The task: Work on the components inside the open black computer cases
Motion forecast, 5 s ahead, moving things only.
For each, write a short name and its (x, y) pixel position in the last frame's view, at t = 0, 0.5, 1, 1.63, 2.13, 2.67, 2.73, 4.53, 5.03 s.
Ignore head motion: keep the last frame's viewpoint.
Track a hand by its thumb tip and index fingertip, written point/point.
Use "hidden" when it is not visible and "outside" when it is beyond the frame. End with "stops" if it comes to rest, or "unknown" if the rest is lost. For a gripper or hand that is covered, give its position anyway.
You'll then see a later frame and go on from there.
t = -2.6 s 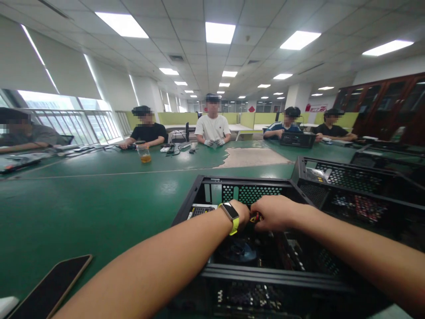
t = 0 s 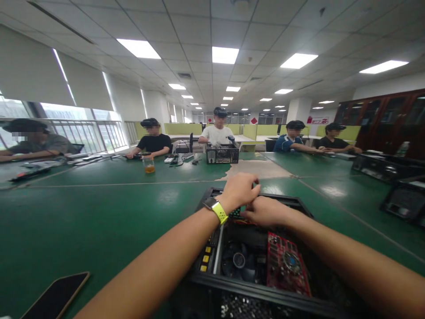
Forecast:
black computer case with red card and yellow-labelled power supply: (256, 257) (258, 259) (258, 259) (258, 259) (258, 259) (258, 259) (258, 259) (245, 247) (234, 185)
left hand: (258, 188)/(257, 186) (244, 244)/(254, 251) (246, 250)/(245, 244) (247, 254)/(251, 244) (244, 251)/(251, 241) (246, 249)/(252, 242) (247, 249)/(253, 243) unknown
right hand: (241, 224)/(244, 223) (269, 253)/(266, 245) (266, 272)/(262, 261) (266, 258)/(264, 249) (270, 262)/(262, 251) (269, 258)/(260, 245) (269, 257)/(259, 244) (276, 293)/(264, 265) (247, 204)/(244, 189)

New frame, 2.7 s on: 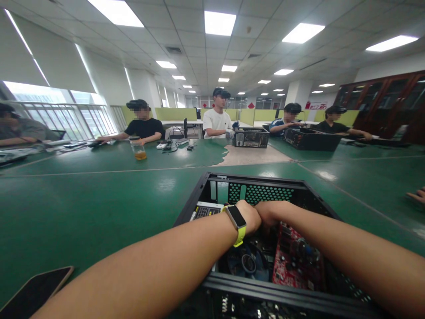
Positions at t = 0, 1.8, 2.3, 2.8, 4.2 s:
black computer case with red card and yellow-labelled power supply: (260, 246) (251, 239) (233, 166) (223, 142) (223, 142)
right hand: (271, 241)/(260, 228) (286, 286)/(272, 255) (247, 188)/(244, 171) (226, 244)/(229, 257) (214, 303)/(232, 312)

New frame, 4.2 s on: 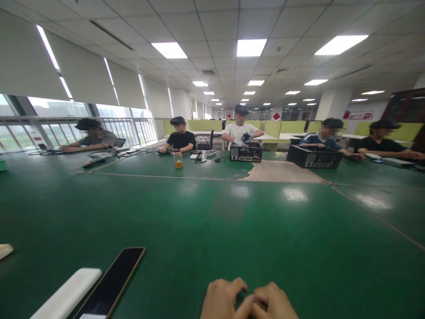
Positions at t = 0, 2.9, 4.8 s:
black computer case with green motherboard: hidden outside (300, 300)
left hand: (250, 298)/(248, 295) outside (274, 259)/(275, 261)
right hand: (247, 302)/(263, 315) (335, 247)/(350, 239) (295, 257)/(298, 249)

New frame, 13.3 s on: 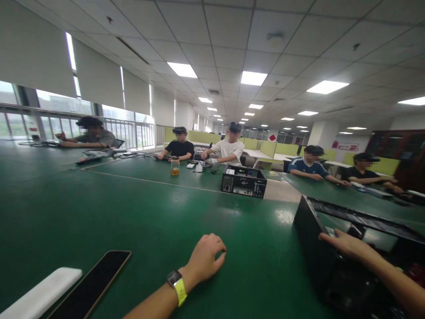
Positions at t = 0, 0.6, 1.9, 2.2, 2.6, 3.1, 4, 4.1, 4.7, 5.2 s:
black computer case with blue motherboard and orange slots: (362, 257) (298, 292) (254, 302) stops
left hand: (224, 255)/(226, 255) (270, 203)/(269, 202) (230, 296)/(233, 293) unknown
right hand: (321, 235)/(334, 234) outside/(224, 275) outside/(255, 307) outside/(253, 305) outside/(252, 296) (257, 298)/(253, 288) (263, 292)/(258, 284) (263, 288)/(259, 282) (269, 292)/(264, 285) (267, 296)/(263, 287)

